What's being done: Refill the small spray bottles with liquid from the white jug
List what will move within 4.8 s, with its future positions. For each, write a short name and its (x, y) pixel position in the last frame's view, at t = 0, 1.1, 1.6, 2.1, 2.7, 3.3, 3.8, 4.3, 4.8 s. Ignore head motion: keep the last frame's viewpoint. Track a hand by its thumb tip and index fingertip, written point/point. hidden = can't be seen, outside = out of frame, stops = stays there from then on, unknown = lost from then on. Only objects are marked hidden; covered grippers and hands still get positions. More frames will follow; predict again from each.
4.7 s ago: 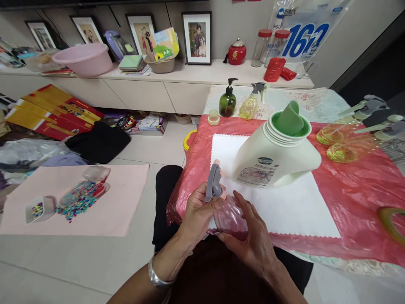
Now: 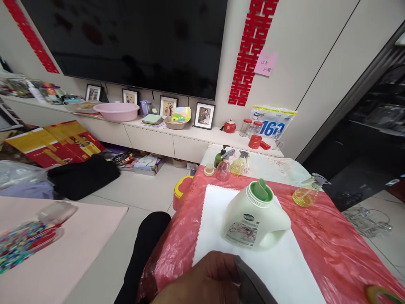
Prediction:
ribbed yellow bottle: hidden hidden (327, 251) (300, 197) (294, 190) (294, 188) (295, 182) (301, 177) (318, 264)
grey trigger spray head: (253, 283) (214, 237) (205, 236) (202, 238) (202, 238) (202, 238) (202, 237) (202, 237) (196, 225)
left hand: (249, 286)/(257, 281) (220, 268)/(225, 242) (211, 254)/(212, 240) (210, 252)/(210, 241) (209, 252)/(210, 241) (209, 252)/(209, 240) (209, 253)/(210, 241) (207, 253)/(209, 241) (202, 237)/(202, 230)

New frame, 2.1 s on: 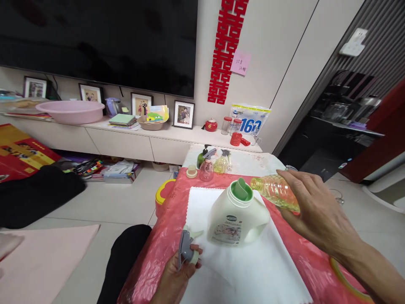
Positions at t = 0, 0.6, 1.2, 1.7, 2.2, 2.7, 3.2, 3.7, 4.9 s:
ribbed yellow bottle: (277, 192) (272, 186) (271, 184) (271, 179) (277, 174) (295, 254) (255, 283) (235, 289) outside
grey trigger spray head: (186, 247) (187, 247) (186, 247) (187, 247) (186, 246) (178, 235) (177, 235) (196, 258) (198, 261)
left hand: (195, 262)/(195, 248) (194, 262)/(195, 249) (194, 262)/(195, 248) (194, 262)/(195, 248) (193, 262)/(194, 248) (186, 247)/(186, 239) (187, 248)/(185, 238) (210, 278)/(208, 258) (210, 290)/(212, 269)
right hand: (288, 199)/(280, 174) (292, 187)/(274, 171) (292, 181)/(269, 169) (286, 174)/(264, 167) (290, 175)/(266, 167) (292, 270)/(283, 220) (261, 298)/(252, 257) outside/(237, 261) outside/(229, 276)

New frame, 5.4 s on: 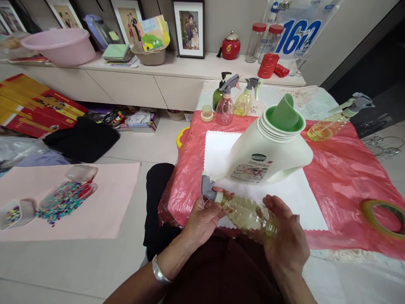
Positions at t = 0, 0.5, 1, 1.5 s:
left hand: (223, 203)/(220, 191) (222, 204)/(221, 191) (219, 203)/(219, 191) (215, 199)/(215, 187)
right hand: (291, 215)/(274, 199) (266, 212)/(258, 193) (271, 209)/(254, 195) (272, 215)/(252, 194)

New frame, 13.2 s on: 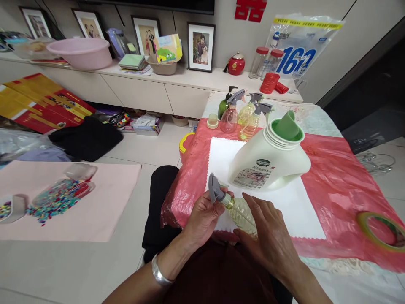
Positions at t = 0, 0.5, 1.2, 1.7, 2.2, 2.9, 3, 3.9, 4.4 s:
ribbed yellow bottle: (244, 216) (243, 219) (239, 221) (236, 223) (234, 226) stops
grey trigger spray head: (216, 190) (217, 189) (214, 188) (221, 183) (219, 183) (221, 182) stops
left hand: (227, 205)/(226, 191) (226, 207)/(227, 193) (228, 205)/(221, 191) (222, 201)/(225, 195) (221, 200)/(223, 199) (223, 198)/(229, 191) stops
right hand: (242, 224)/(244, 194) (236, 231)/(239, 198) (234, 231)/(236, 198) (231, 238)/(230, 200) (232, 240)/(227, 200) (233, 236)/(225, 203) (233, 237)/(225, 202) (232, 237)/(223, 204) (232, 236)/(222, 205)

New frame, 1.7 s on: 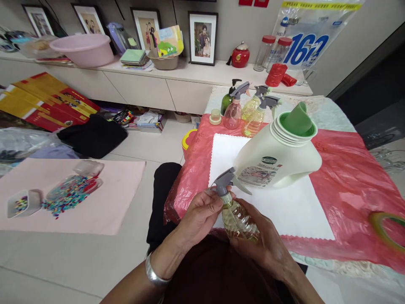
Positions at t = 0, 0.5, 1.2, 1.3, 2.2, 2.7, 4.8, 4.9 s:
ribbed yellow bottle: (239, 223) (237, 226) (237, 227) (237, 226) (236, 226) (235, 228) (231, 123) (231, 123)
grey trigger spray head: (224, 182) (221, 181) (224, 181) (223, 181) (224, 181) (225, 181) (242, 100) (242, 99)
left hand: (225, 201)/(228, 193) (224, 199)/(226, 198) (226, 197)/(232, 189) (229, 200)/(230, 189) (227, 200)/(231, 191) (229, 201)/(230, 190) (237, 131)/(229, 114) (235, 134)/(228, 116)
right hand: (234, 238)/(233, 199) (235, 240)/(230, 199) (237, 237)/(228, 201) (236, 237)/(228, 201) (236, 237)/(226, 202) (236, 237)/(225, 203) (292, 184)/(300, 168) (289, 179)/(294, 166)

